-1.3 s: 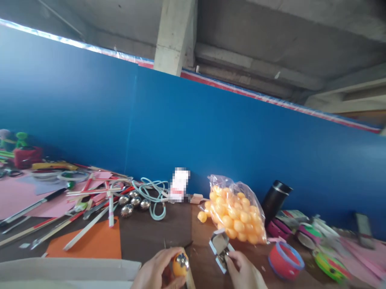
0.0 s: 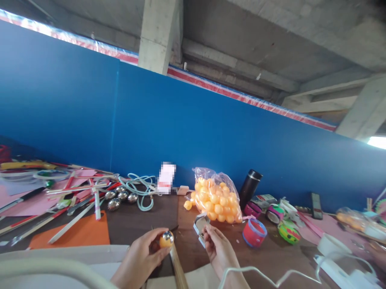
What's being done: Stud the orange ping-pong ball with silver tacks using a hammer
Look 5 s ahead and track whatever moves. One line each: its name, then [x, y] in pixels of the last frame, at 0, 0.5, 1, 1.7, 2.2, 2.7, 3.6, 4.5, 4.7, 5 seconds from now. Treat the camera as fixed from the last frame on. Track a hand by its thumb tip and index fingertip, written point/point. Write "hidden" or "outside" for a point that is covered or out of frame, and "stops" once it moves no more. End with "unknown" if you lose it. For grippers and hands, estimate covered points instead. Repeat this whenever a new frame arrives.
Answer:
orange ping-pong ball studded with silver tacks: [166, 240] [168, 239] [167, 239] [167, 241] [168, 241] [170, 244] [169, 247] [168, 248] stops
small silver tack: hidden hidden hidden [208, 226] [176, 247] [174, 247] [174, 247] [173, 248] [172, 248] hidden
left hand: [169, 245]/[171, 233] [172, 243]/[172, 232] [172, 243]/[172, 231] [170, 246]/[172, 232] [170, 250]/[172, 231] [171, 253]/[174, 234] [166, 255]/[173, 236] stops
right hand: [209, 226]/[206, 228] [209, 224]/[207, 225] [208, 227]/[208, 225] [209, 225]/[210, 226] [180, 244]/[178, 247] [177, 246]/[176, 247] [176, 246]/[176, 250] [176, 245]/[176, 252] [174, 247]/[177, 252] [172, 246]/[177, 251]

